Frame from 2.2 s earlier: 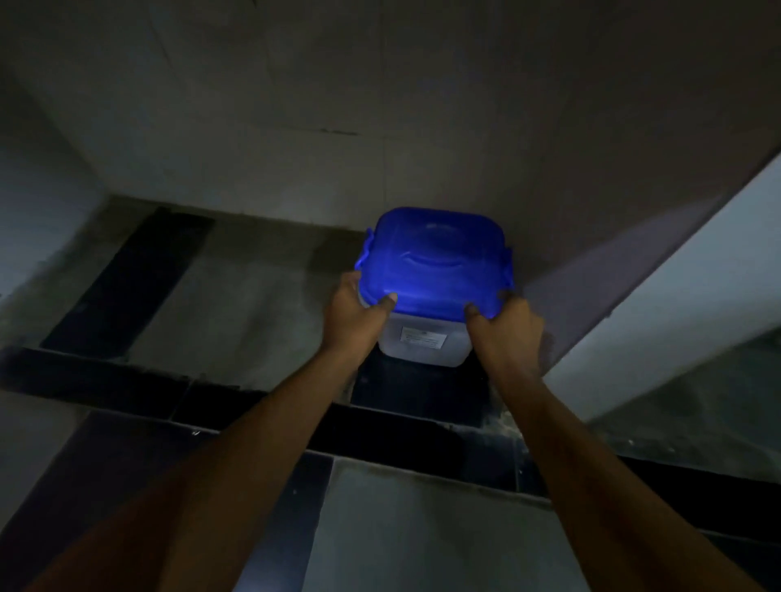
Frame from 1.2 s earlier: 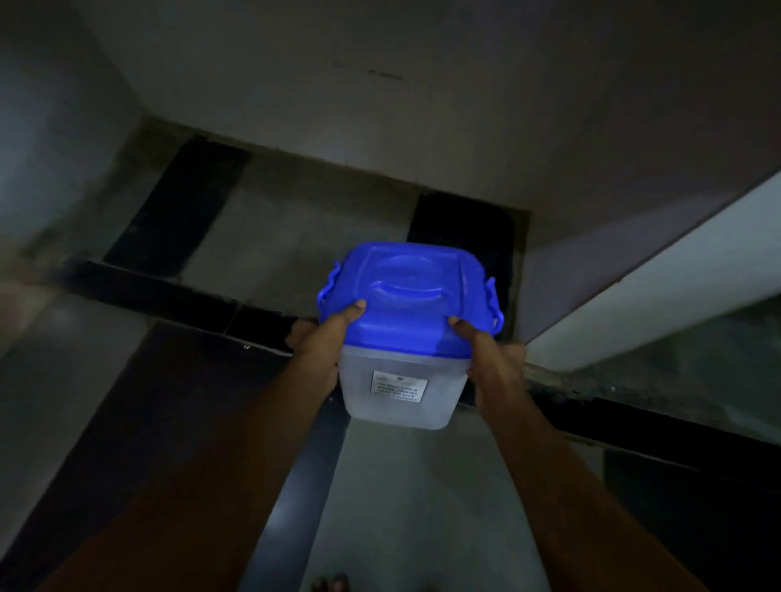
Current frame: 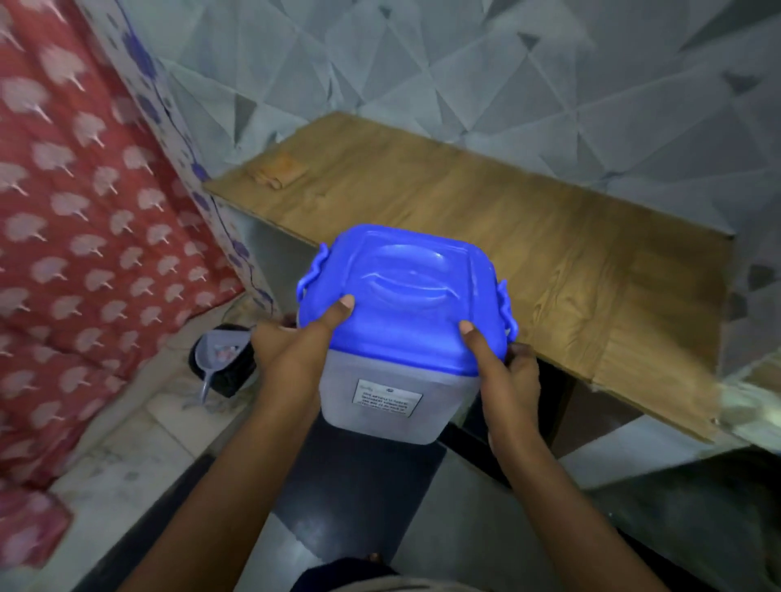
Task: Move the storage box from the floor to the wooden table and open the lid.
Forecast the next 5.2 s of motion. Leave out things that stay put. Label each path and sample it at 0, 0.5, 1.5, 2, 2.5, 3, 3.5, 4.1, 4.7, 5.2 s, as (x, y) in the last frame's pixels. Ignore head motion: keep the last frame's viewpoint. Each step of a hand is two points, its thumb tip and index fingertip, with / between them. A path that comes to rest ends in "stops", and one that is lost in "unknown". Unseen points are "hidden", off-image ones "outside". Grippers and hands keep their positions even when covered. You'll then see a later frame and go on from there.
translucent plastic storage box: (393, 388) (441, 223) (545, 136) (537, 129) (542, 118) stops
blue plastic lid: (406, 297) (466, 135) (566, 100) (560, 102) (552, 123) (552, 123) (552, 123) (552, 123) (552, 123) (548, 118)
left hand: (352, 295)/(328, 313) (402, 128)/(381, 165) (521, 108)/(507, 120) (526, 73)/(497, 66) (534, 85)/(517, 78) (524, 86)/(508, 88) (525, 76)/(512, 90) (509, 81)/(495, 108) (485, 77)/(498, 94) (505, 73)/(513, 87)
right hand: (468, 325)/(484, 338) (529, 152)/(535, 176) (597, 117)/(606, 145) (633, 98)/(655, 124) (635, 105)/(624, 133) (620, 146)/(611, 143) (635, 89)/(613, 122) (631, 125)/(616, 134) (630, 104)/(609, 127) (623, 91)/(610, 107)

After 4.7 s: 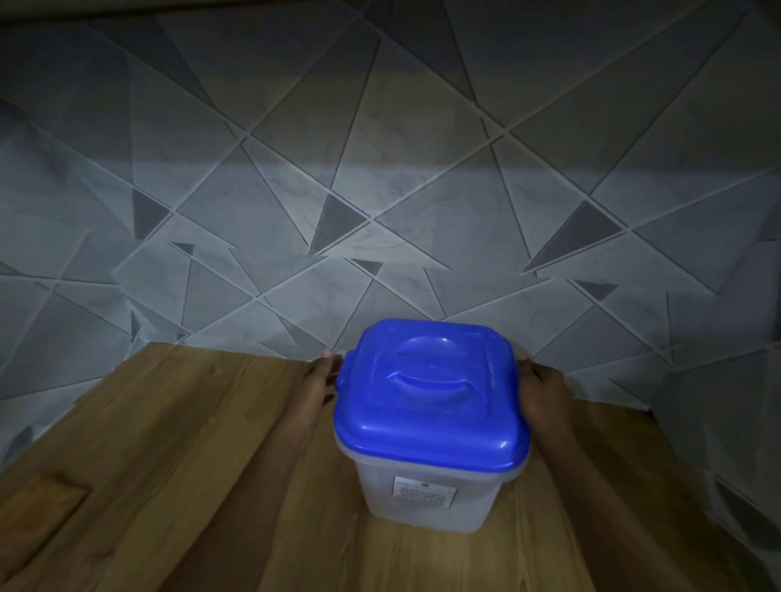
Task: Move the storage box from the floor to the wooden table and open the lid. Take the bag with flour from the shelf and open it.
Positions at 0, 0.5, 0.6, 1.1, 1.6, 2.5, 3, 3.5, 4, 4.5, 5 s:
blue plastic lid: (431, 392) (432, 390) (435, 382) (572, 364) (667, 443) (582, 474) (584, 470) (594, 480) (594, 480) hidden hidden
left hand: (330, 350)/(355, 360) (357, 350)/(373, 356) (358, 338)/(372, 349) (475, 329)/(472, 322) (629, 452)/(596, 430) (547, 519)/(530, 478) (545, 520)/(519, 475) (552, 549)/(552, 522) (260, 416)/(254, 395) outside outside
right hand: (523, 357)/(511, 388) (512, 351)/(501, 361) (515, 345)/(512, 346) (671, 387)/(673, 378) (739, 497)/(755, 500) (604, 546)/(609, 549) (621, 524)/(658, 502) (586, 535)/(593, 518) (344, 385)/(344, 375) outside outside

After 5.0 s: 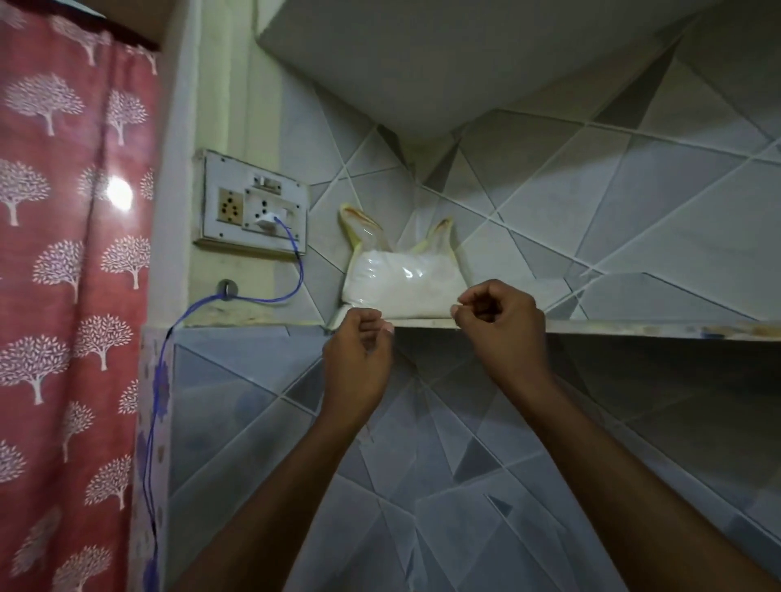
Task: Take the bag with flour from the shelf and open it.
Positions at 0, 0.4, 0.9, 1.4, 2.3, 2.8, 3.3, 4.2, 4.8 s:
clear zip bag of flour: (403, 278) (403, 278) (413, 286) (423, 280) (383, 256) (313, 349) outside outside outside
left hand: (387, 322)/(382, 315) (359, 262)/(347, 257) (359, 219)/(350, 221) (366, 194)/(368, 198) (273, 119)/(283, 132) (142, 156)/(162, 188) (133, 424)/(135, 443) outside outside
right hand: (455, 305)/(459, 301) (413, 260)/(417, 261) (436, 235)/(449, 230) (453, 219)/(469, 223) (459, 156)/(490, 156) (424, 208)/(431, 199) (438, 471)/(432, 468) outside outside

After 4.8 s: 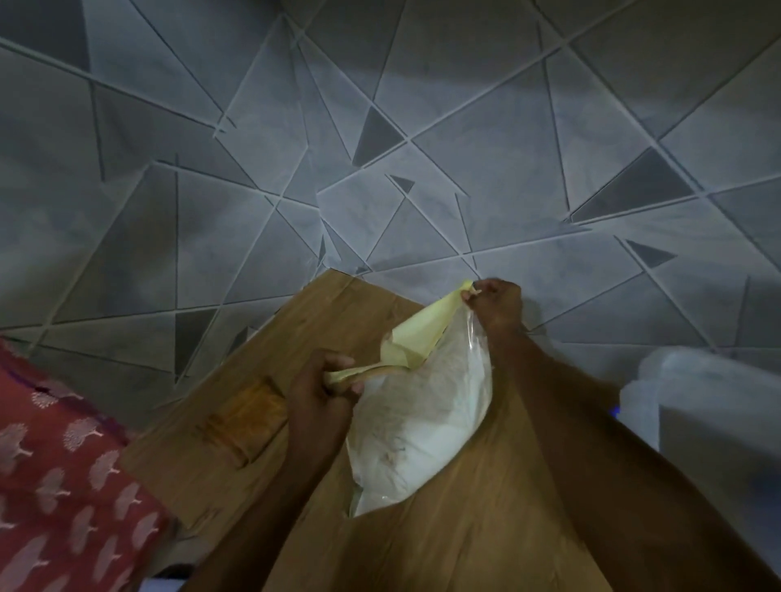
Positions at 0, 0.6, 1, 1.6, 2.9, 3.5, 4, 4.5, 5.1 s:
clear zip bag of flour: (417, 403) (413, 399) (418, 402) (416, 399) (414, 384) (401, 404) (396, 406) (395, 413) (397, 403)
left hand: (359, 387)/(356, 372) (345, 374)/(344, 384) (369, 371)/(360, 368) (473, 275)/(469, 284) (475, 270)/(467, 274) (461, 315)/(442, 308) (427, 342)/(412, 353) (397, 369)/(388, 377) (400, 364)/(386, 369)
right hand: (460, 296)/(468, 289) (469, 298)/(473, 292) (482, 294)/(481, 292) (484, 297)/(492, 288) (459, 312)/(449, 308) (448, 333)/(441, 328) (428, 351)/(427, 349) (413, 378)/(413, 372) (381, 395)/(377, 390)

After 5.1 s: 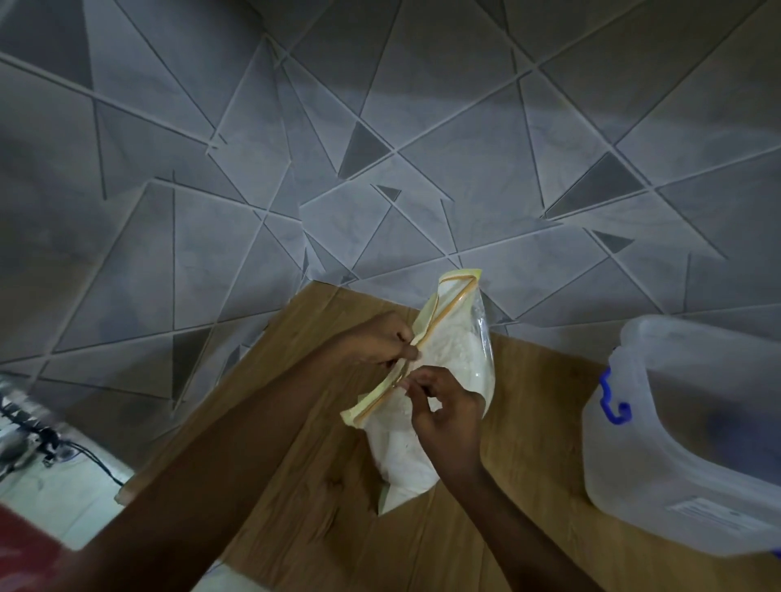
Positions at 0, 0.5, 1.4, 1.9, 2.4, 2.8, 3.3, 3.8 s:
clear zip bag of flour: (425, 391) (428, 377) (428, 399) (438, 399) (459, 391) stops
left hand: (418, 356)/(406, 362) (425, 344)/(403, 349) (384, 398)/(376, 401) (388, 372)/(410, 361) (390, 329)/(406, 305) (449, 362)/(452, 339) (432, 356)/(446, 348) (429, 339)/(429, 340)
right hand: (414, 382)/(410, 378) (387, 393)/(387, 389) (445, 348)/(422, 332) (458, 333)/(450, 330) (484, 348)/(481, 330) (481, 346)/(479, 329) (465, 357)/(462, 343) (462, 356)/(456, 333)

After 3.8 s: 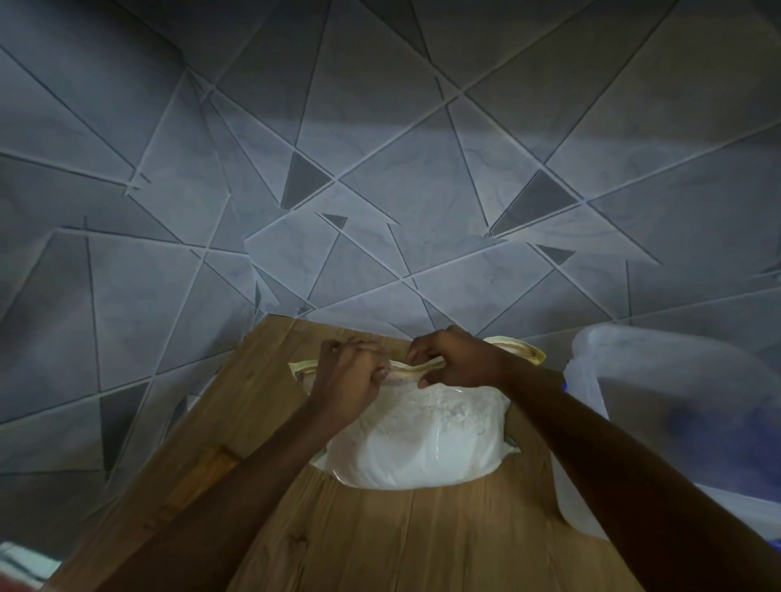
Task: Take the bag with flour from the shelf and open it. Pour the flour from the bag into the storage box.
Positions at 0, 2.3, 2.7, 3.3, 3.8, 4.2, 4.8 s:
clear zip bag of flour: (421, 425) (368, 354) (378, 336) (447, 282) (507, 290) (547, 289) (561, 280)
right hand: (417, 389)/(410, 362) (377, 297)/(373, 305) (382, 239)/(388, 253) (539, 179)/(551, 218) (616, 202)/(648, 239) (659, 228)/(664, 255) (698, 236)/(689, 249)

